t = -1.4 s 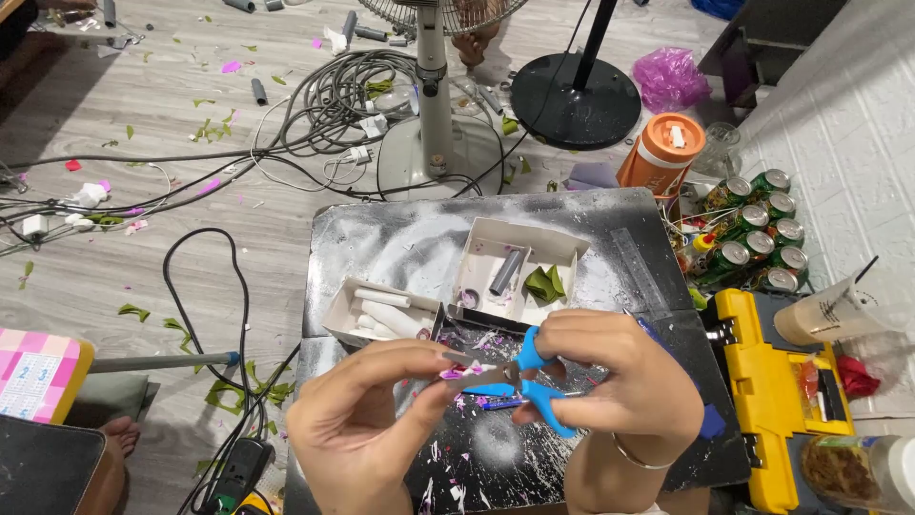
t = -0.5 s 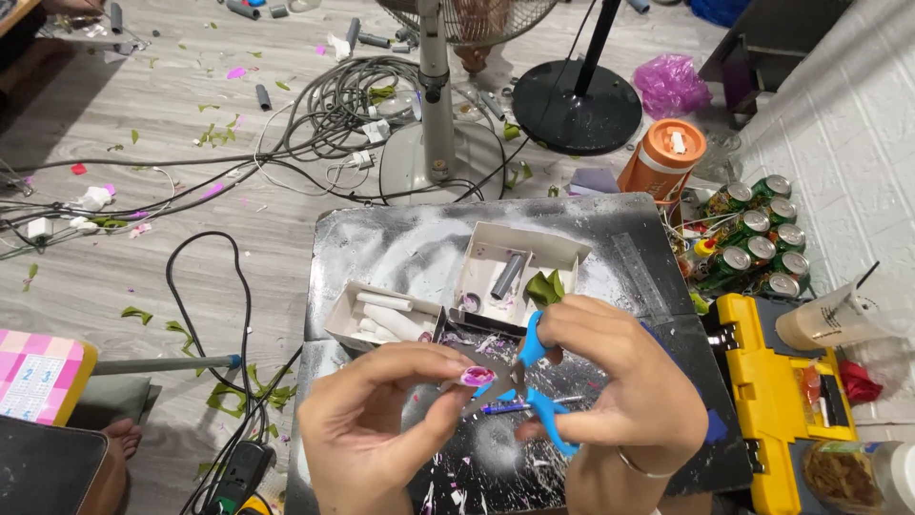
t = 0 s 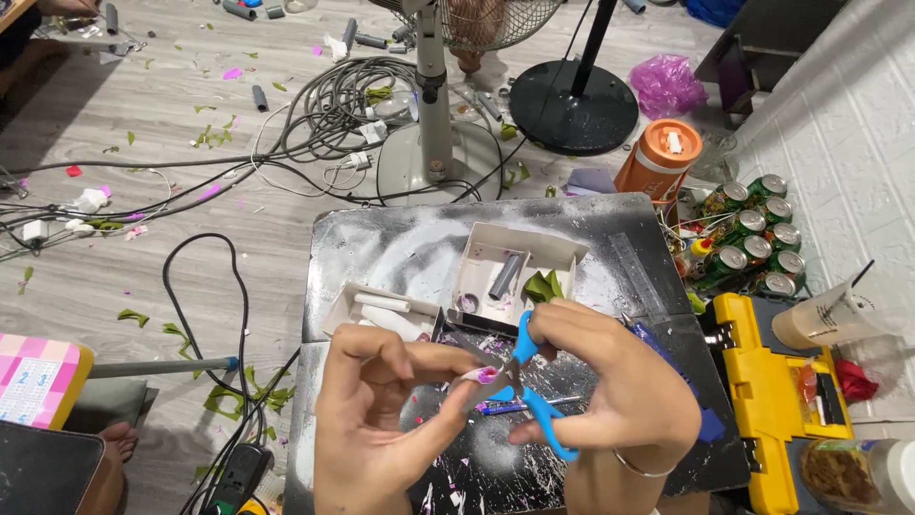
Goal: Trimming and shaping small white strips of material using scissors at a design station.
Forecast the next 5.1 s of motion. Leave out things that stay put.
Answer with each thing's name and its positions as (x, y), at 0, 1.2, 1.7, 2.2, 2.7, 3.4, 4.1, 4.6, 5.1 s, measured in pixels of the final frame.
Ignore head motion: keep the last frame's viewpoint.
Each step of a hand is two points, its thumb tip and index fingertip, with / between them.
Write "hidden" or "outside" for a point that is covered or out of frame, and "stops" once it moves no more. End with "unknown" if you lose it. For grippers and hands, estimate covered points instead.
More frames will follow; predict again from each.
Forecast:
blue-handled scissors: (518, 378) (503, 373) (510, 356) (507, 371) (502, 372) (502, 365) (509, 361) (506, 373) (499, 381)
small pink and white strip: (480, 376) (465, 364) (449, 360) (457, 369) (469, 375) (463, 369) (457, 369) (466, 377) (475, 381)
left hand: (467, 401)/(397, 368) (445, 400)/(391, 360) (436, 383)/(360, 352) (440, 393)/(366, 356) (448, 401)/(387, 358) (457, 395)/(395, 397) (448, 396)/(404, 360) (441, 421)/(389, 382) (452, 411)/(396, 383)
right hand: (520, 446)/(531, 366) (519, 421)/(521, 388) (510, 431)/(525, 352) (519, 410)/(532, 374) (499, 405)/(527, 371) (543, 378)/(542, 362) (500, 395)/(533, 358) (508, 396)/(527, 369) (489, 429)/(516, 375)

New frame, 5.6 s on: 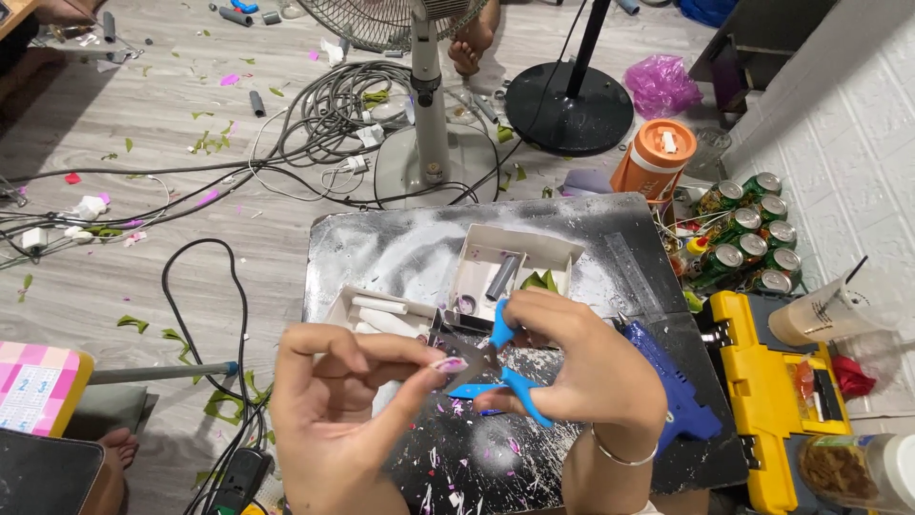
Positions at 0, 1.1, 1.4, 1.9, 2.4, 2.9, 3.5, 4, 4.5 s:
small pink and white strip: (450, 365) (455, 361) (451, 366) (457, 360) (451, 365) (466, 350) (460, 347) (467, 354) (460, 354)
left hand: (434, 384)/(354, 364) (433, 393)/(364, 355) (440, 391)/(363, 358) (438, 378)/(360, 340) (444, 387)/(366, 349) (445, 378)/(366, 337) (445, 370)/(356, 327) (449, 374)/(371, 333) (448, 374)/(364, 350)
right hand: (482, 416)/(506, 350) (475, 399)/(530, 375) (471, 401)/(529, 374) (473, 405)/(513, 343) (536, 372)/(538, 358) (478, 397)/(518, 355) (489, 391)/(533, 362) (481, 389)/(520, 352) (480, 400)/(516, 349)

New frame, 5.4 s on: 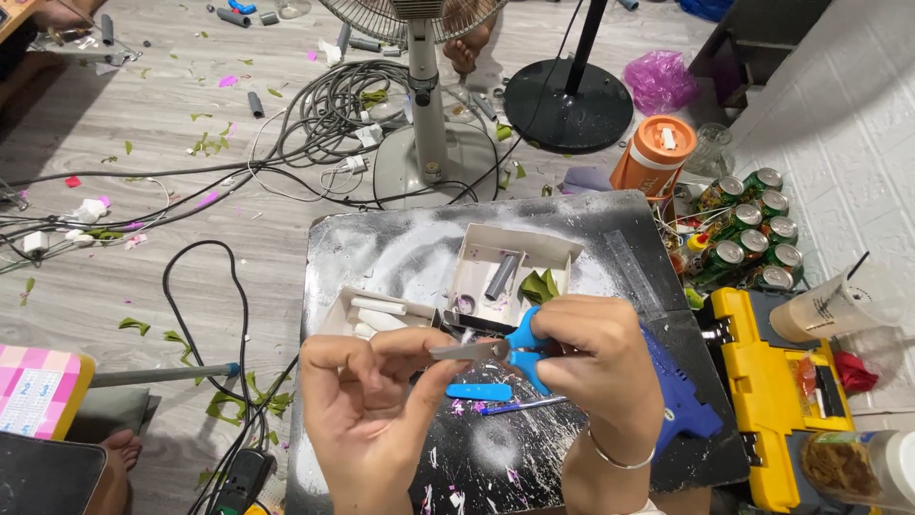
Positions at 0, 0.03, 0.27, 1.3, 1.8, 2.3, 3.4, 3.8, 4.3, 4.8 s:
blue-handled scissors: (505, 351) (505, 350) (532, 324) (405, 309) (372, 309) (393, 296) (510, 403) stops
small pink and white strip: (460, 358) (461, 358) (456, 327) hidden hidden hidden hidden hidden hidden hidden
white rolled strip: (377, 305) (377, 305) (377, 305) (377, 305) (377, 305) (360, 285) (464, 408) (451, 418) (453, 419) (447, 427)
left hand: (451, 375)/(370, 371) (453, 375)/(370, 371) (447, 346)/(412, 315) unknown
right hand: (529, 362)/(538, 348) (536, 361)/(541, 347) (545, 334)/(546, 317) (438, 329)/(432, 306) (406, 322)/(390, 291) (409, 315)/(404, 289) (502, 472)/(522, 370) (534, 429)/(553, 389) (504, 453)/(541, 371) (519, 430)/(552, 386)

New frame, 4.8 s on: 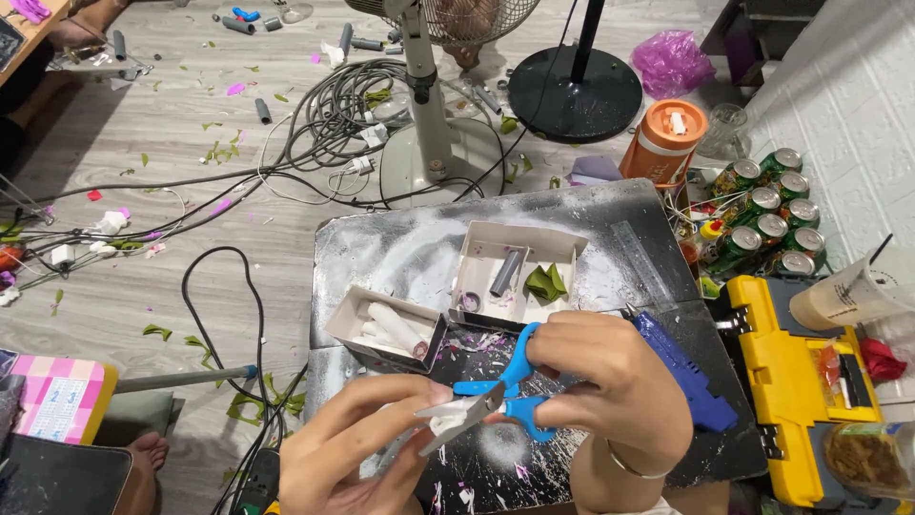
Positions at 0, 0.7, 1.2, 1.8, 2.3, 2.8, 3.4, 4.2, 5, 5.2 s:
blue-handled scissors: (500, 395) (497, 375) (496, 382) (491, 374) (488, 386) (493, 387) (495, 384) (491, 382) (485, 395) (491, 390)
white rolled strip: (442, 421) (435, 400) (442, 412) (441, 394) (445, 399) (445, 410) (461, 406) (455, 399) (446, 388) (447, 406)
left hand: (436, 437)/(435, 404) (436, 430)/(437, 387) (428, 432)/(442, 399) (430, 422)/(444, 388) (427, 432)/(446, 396) (436, 433)/(440, 389) (451, 432)/(458, 407) (439, 434)/(450, 390) (430, 428)/(441, 382) (436, 435)/(436, 396)
right hand: (514, 422)/(544, 379) (499, 400)/(522, 355) (521, 392)/(528, 365) (490, 372)/(522, 354) (517, 388)/(526, 358) (501, 397)/(517, 353) (499, 414)/(514, 353) (513, 376)/(527, 353) (498, 408)/(508, 344) (496, 402)/(518, 343)

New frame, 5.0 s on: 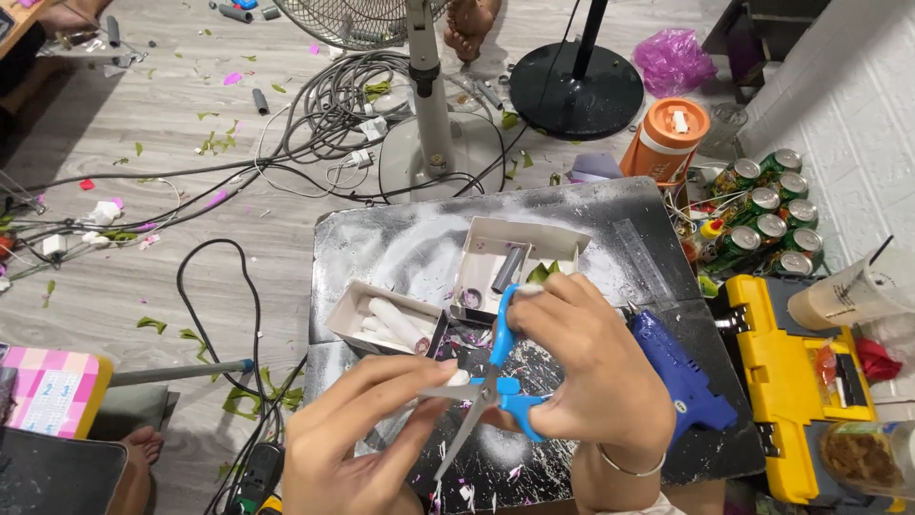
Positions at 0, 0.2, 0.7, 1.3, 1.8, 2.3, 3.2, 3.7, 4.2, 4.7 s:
blue-handled scissors: (490, 389) (496, 385) (493, 381) (485, 366) (529, 350) (521, 386) (496, 386) (484, 370) (491, 381) (510, 379)
white rolled strip: (449, 382) (451, 401) (444, 407) (445, 381) (432, 384) (436, 397) (459, 411) (448, 387) (462, 407) (469, 404)
left hand: (434, 422)/(447, 376) (441, 429)/(443, 389) (445, 430)/(421, 407) (447, 404)/(435, 385) (441, 410)/(367, 309) (448, 429)/(434, 379) (460, 435)/(453, 401) (446, 425)/(444, 384) (454, 438)/(449, 411) (461, 432)/(455, 404)
right hand: (503, 402)/(515, 339) (501, 397)/(524, 337) (483, 371)/(528, 341) (500, 368)/(523, 336) (517, 406)/(516, 311) (543, 430)/(522, 345) (492, 416)/(509, 356) (495, 389)/(492, 333) (475, 366)/(495, 324) (492, 376)/(500, 314)

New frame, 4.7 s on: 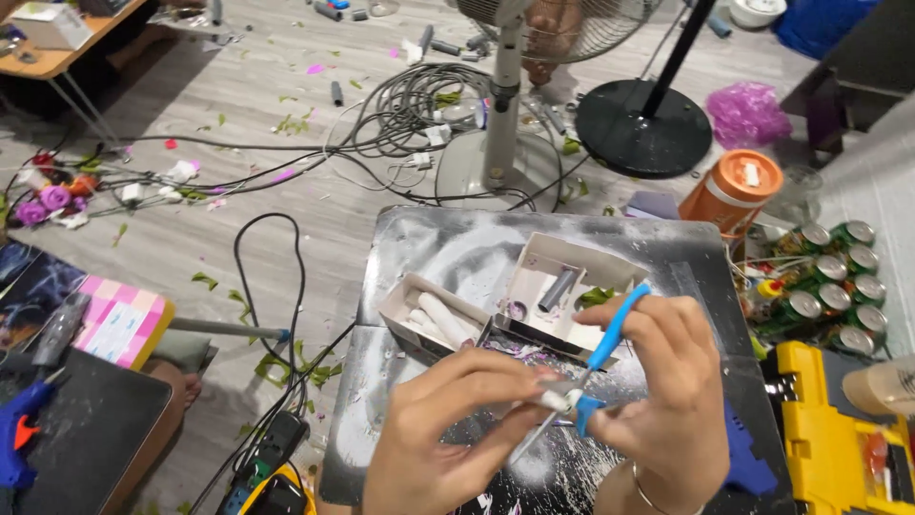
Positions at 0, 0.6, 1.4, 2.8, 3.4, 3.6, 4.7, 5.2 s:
blue-handled scissors: (580, 388) (621, 417) (573, 405) (569, 383) (572, 383) (574, 387) (590, 394) (564, 406)
white rolled strip: (552, 399) (557, 433) (545, 403) (540, 395) (543, 387) (544, 400) (468, 362) (489, 388)
left hand: (537, 425)/(542, 395) (525, 448)/(539, 422) (526, 426)/(536, 401) (521, 425)/(533, 397) (528, 420)/(532, 385) (525, 425)/(538, 387) (480, 383)/(478, 333) (496, 408)/(504, 377)
right hand: (560, 382)/(582, 323) (599, 441)/(604, 397) (563, 470)/(610, 424) (565, 406)/(585, 353) (604, 393)/(615, 366) (605, 394)/(610, 369) (586, 432)/(570, 376) (546, 466)/(543, 367)

